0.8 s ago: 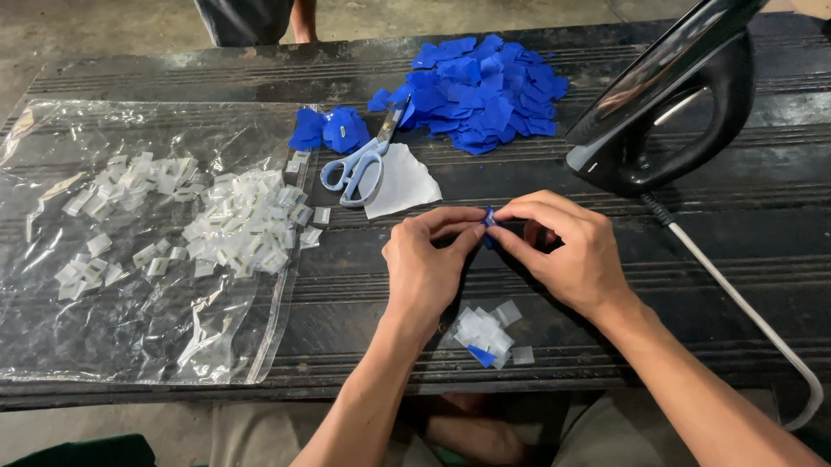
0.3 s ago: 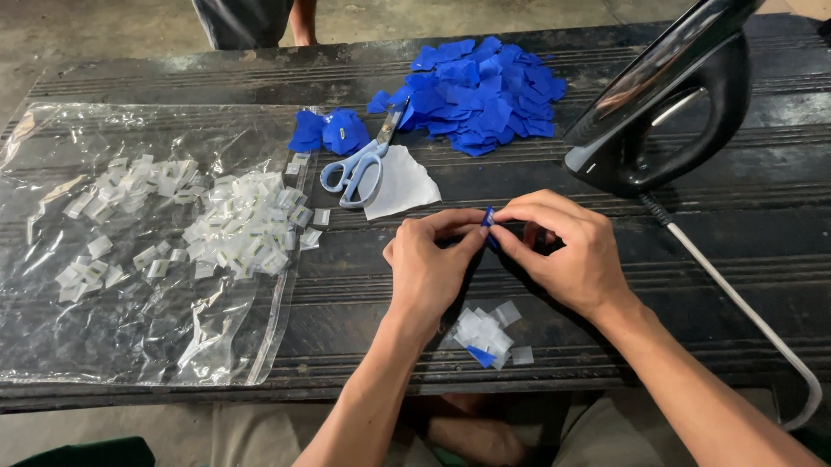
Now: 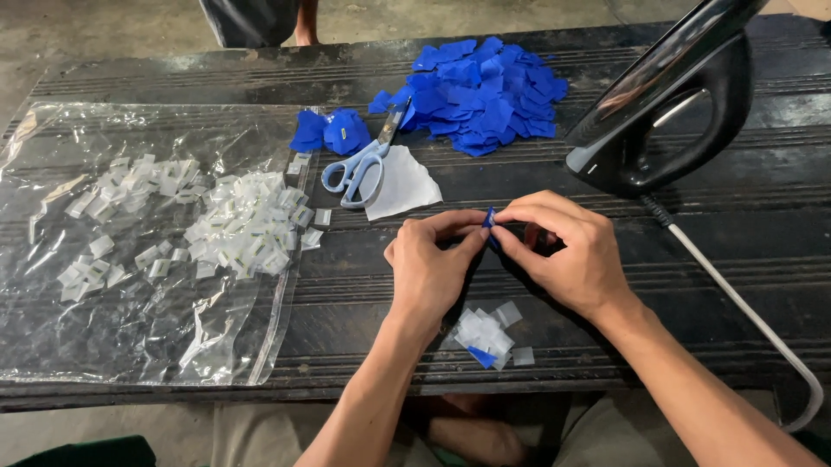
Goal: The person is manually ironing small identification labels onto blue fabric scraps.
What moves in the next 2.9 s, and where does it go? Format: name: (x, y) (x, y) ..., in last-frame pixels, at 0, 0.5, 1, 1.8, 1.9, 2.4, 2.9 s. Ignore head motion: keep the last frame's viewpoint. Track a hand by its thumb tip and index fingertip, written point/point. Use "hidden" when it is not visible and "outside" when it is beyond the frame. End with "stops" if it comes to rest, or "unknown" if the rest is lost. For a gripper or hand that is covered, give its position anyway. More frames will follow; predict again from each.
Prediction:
small clear label backing film: (491, 219) (493, 220) (496, 218) (518, 210) (522, 219) (500, 319) hidden
left hand: (485, 236)/(489, 219) (487, 236)/(488, 220) (486, 238)/(489, 222) (481, 233)/(485, 219) (475, 235)/(481, 222) (464, 231)/(470, 218) (465, 228)/(474, 219)
right hand: (491, 228)/(495, 221) (494, 224)/(495, 222) (497, 218)/(496, 218) (526, 205)/(526, 204) (527, 210)/(527, 213) (501, 323)/(505, 317) (518, 222)/(516, 235)

